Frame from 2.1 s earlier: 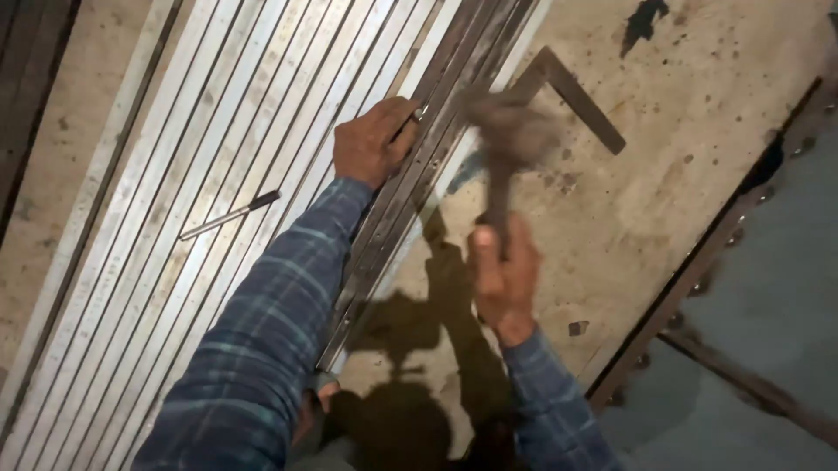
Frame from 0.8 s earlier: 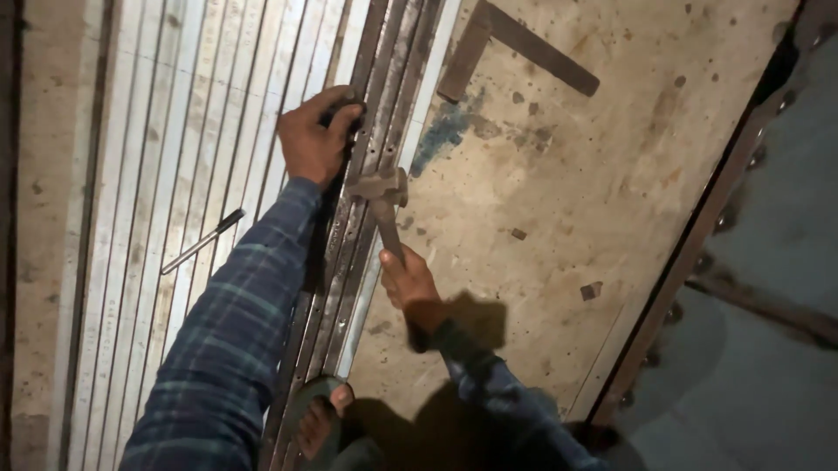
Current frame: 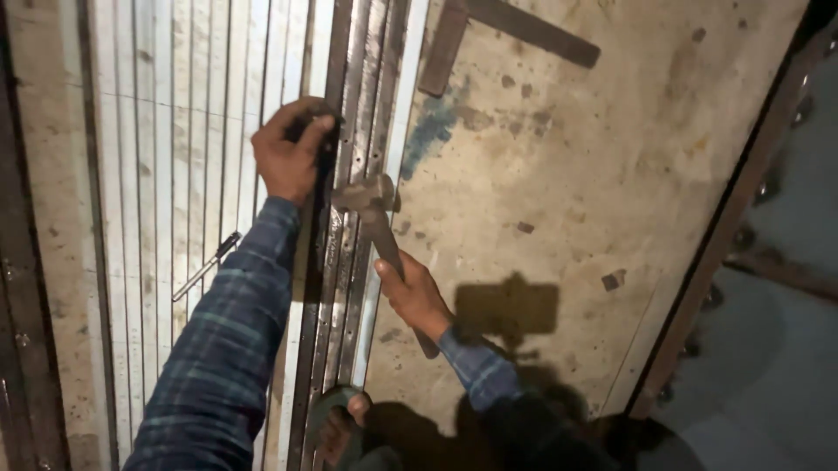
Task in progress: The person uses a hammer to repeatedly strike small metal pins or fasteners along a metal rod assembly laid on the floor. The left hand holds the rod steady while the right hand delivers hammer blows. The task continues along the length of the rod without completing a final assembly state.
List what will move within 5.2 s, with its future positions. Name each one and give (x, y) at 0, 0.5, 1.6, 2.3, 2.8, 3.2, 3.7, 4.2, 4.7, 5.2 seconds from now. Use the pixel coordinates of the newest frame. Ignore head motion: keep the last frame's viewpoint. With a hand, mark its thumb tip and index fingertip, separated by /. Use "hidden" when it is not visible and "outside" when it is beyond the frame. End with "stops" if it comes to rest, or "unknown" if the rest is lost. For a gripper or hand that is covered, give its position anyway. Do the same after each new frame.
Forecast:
small sledge hammer: (380, 233) (383, 235) (397, 241) (422, 241) (382, 226) (387, 227) (388, 227) (442, 132) (439, 215) (438, 233)
small metal punch: (304, 126) (285, 125) (287, 121) (312, 103) (319, 90) (327, 91) (335, 90) (346, 110) (296, 101) (305, 116)
left hand: (325, 118)/(318, 105) (309, 121)/(303, 108) (295, 118)/(285, 99) (323, 101)/(313, 81) (343, 87)/(333, 67) (344, 87)/(333, 65) (350, 92)/(339, 69) (355, 105)/(351, 81) (320, 93)/(311, 74) (325, 107)/(317, 89)
right hand: (377, 264)/(380, 274) (379, 265)/(376, 272) (388, 266)/(393, 277) (428, 283)/(425, 289) (378, 254)/(381, 269) (383, 254)/(383, 256) (385, 253)/(387, 265) (428, 204)/(434, 211) (436, 244)/(431, 260) (436, 258)/(428, 275)

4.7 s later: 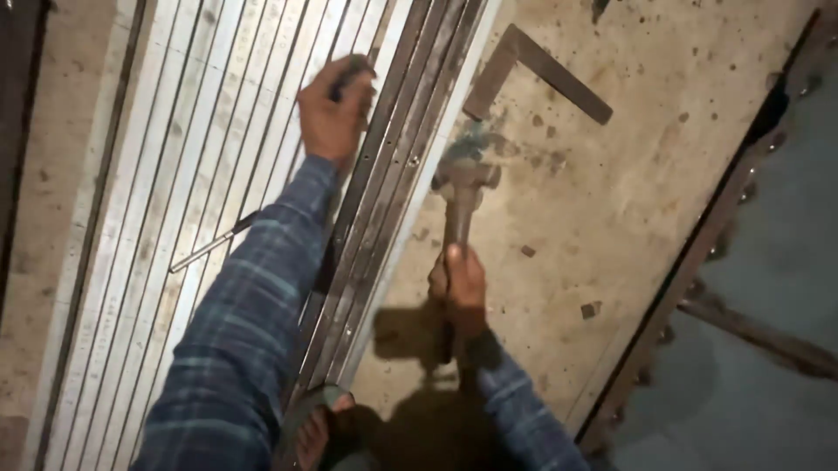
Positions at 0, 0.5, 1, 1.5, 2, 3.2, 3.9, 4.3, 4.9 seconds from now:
small sledge hammer: (460, 216) (450, 233) (449, 233) (451, 232) (501, 163) (450, 252) (454, 252) (453, 249) (475, 191)
small metal punch: (348, 81) (354, 97) (381, 102) (384, 102) (403, 114) (392, 114) (396, 110) (408, 116) (407, 125)
left hand: (375, 78)/(368, 58) (377, 92)/(370, 74) (401, 101)/(397, 82) (404, 100)/(397, 83) (412, 116)/(410, 95) (413, 114)/(406, 94) (416, 111)/(408, 92) (422, 118)/(420, 97) (420, 119)/(420, 99)
right hand: (454, 242)/(444, 257) (445, 256)/(433, 272) (444, 256)/(432, 270) (445, 254)/(433, 270) (473, 228)/(464, 235) (440, 275)/(435, 288) (446, 272)/(439, 288) (448, 271)/(441, 287) (462, 226)/(468, 237)

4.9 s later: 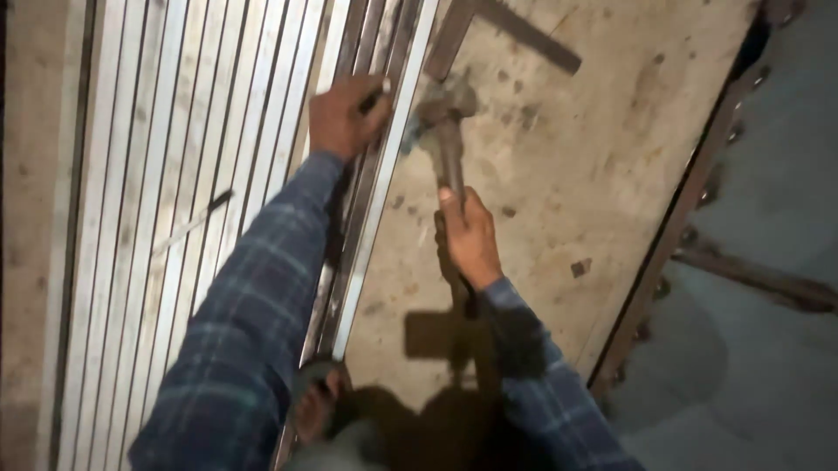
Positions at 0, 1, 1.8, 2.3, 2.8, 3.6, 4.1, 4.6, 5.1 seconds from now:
small sledge hammer: (449, 157) (440, 207) (442, 206) (439, 173) (429, 91) (455, 182) stops
small metal punch: (375, 97) (362, 87) (374, 87) (367, 92) (373, 93) (357, 86) (357, 92) stops
right hand: (439, 192)/(448, 204) (429, 227)/(427, 241) (430, 225)/(426, 238) (442, 201)/(444, 214) (443, 135)/(470, 132) (449, 207)/(447, 223) (448, 208)/(448, 224) stops

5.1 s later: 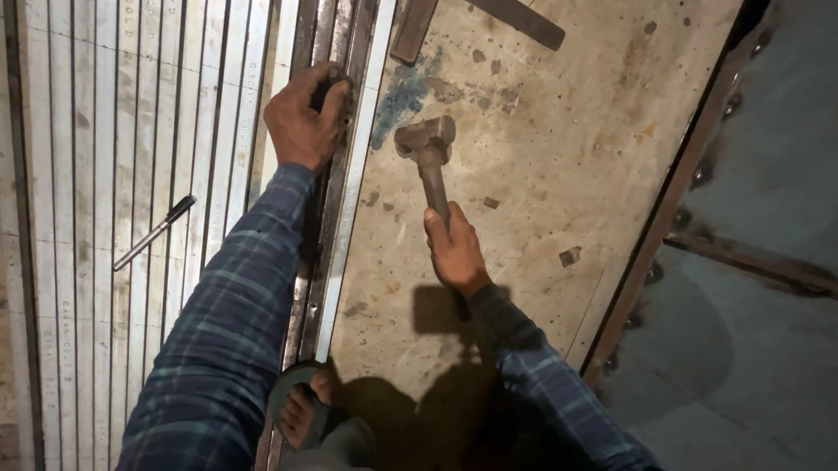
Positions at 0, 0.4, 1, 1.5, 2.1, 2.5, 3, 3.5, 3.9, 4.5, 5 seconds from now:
small sledge hammer: (433, 183) (434, 182) (366, 100) (395, 96) (431, 193) (434, 191) (378, 82) (446, 139) (434, 193) (427, 181) (409, 114)
right hand: (429, 211)/(433, 226) (432, 210)/(435, 224) (394, 147)/(423, 142) (416, 141)/(446, 133) (426, 219)/(428, 234) (431, 219)/(433, 233) (391, 145)/(414, 111) (444, 189)/(460, 189) (428, 222)/(431, 235) (430, 214)/(435, 222) (415, 156)/(438, 150)

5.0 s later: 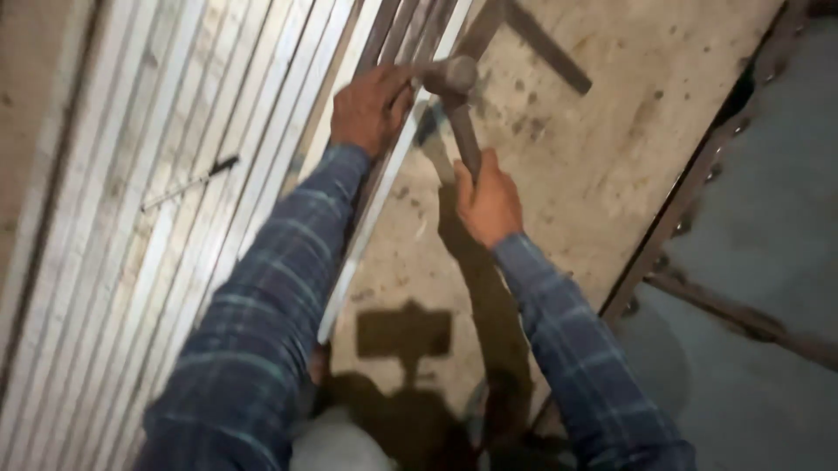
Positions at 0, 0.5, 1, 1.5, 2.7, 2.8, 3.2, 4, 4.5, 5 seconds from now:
small sledge hammer: (462, 128) (475, 196) (476, 153) (478, 157) (432, 23) (429, 24) (427, 30) (420, 48) (428, 29) (426, 27)
small metal punch: (403, 92) (369, 88) (373, 39) outside outside outside outside outside outside outside
left hand: (411, 92)/(412, 76) (391, 87)/(388, 79) (401, 61)/(383, 42) outside outside outside outside outside outside outside
right hand: (462, 166)/(479, 165) (465, 214)/(461, 235) (464, 190)/(488, 178) (471, 198)/(489, 185) (414, 64)/(440, 58) (405, 63)/(434, 50) (401, 69)/(430, 55) (393, 81)/(426, 79) (401, 67)/(432, 52) (401, 68)/(432, 52)

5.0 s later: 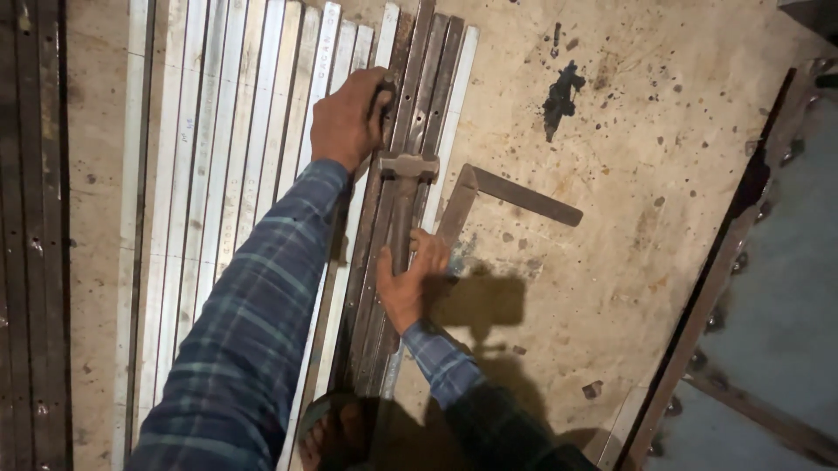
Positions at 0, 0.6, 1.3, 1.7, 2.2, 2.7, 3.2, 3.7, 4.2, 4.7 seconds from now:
small sledge hammer: (403, 209) (425, 202) (485, 198) (497, 195) (478, 192) (589, 165) (446, 225) (419, 243) (421, 243) (435, 246)
small metal punch: (377, 94) (390, 116) (367, 97) (367, 97) (369, 99) (385, 108) (346, 81) (365, 91) stops
left hand: (385, 94)/(385, 72) (385, 113)/(395, 89) (382, 96)/(380, 81) (382, 95)/(378, 79) (383, 97)/(378, 79) (378, 114)/(391, 86) (362, 82)/(365, 75) (386, 93)/(385, 81) (382, 90)/(380, 78) (376, 89)/(376, 75)
right hand: (387, 250)/(412, 232) (429, 241)/(425, 255) (473, 237)/(461, 250) (483, 234)/(471, 250) (471, 234)/(461, 244) (483, 202)/(487, 187) (439, 259)/(432, 273) (408, 275)/(406, 279) (410, 274)/(411, 278) (410, 281)/(410, 296)

